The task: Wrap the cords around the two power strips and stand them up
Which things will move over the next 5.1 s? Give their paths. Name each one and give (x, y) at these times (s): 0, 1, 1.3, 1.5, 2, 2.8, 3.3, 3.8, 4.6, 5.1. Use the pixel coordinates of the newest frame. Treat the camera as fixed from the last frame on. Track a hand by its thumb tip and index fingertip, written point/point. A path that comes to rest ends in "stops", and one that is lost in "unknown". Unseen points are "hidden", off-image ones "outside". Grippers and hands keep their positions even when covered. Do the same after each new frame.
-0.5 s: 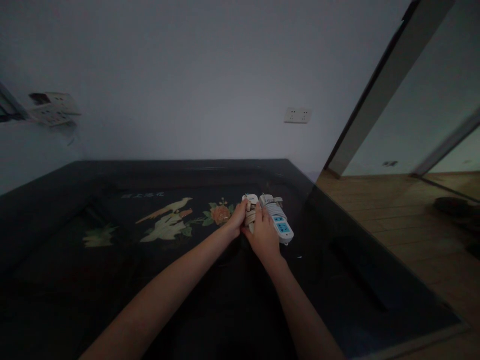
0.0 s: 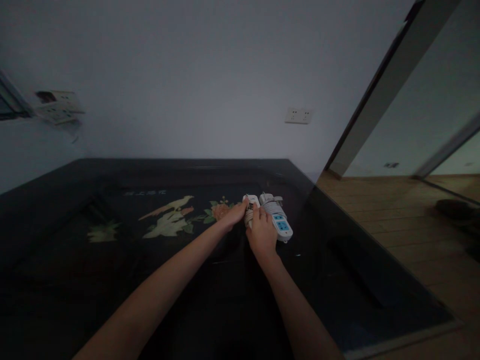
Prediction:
left hand: (251, 201)/(252, 203) (247, 203)/(245, 200) (244, 206)/(243, 204) (244, 210)/(243, 206) (248, 210)/(247, 203) (241, 214)/(240, 201) (209, 247)/(228, 236) (223, 267)/(231, 248) (221, 280)/(227, 277) (222, 274)/(222, 271)
right hand: (252, 226)/(255, 204) (251, 224)/(250, 205) (250, 227)/(250, 206) (248, 232)/(250, 207) (252, 225)/(251, 208) (245, 224)/(246, 207) (207, 242)/(207, 219) (181, 288)/(177, 258) (185, 283)/(178, 279) (186, 281)/(178, 280)

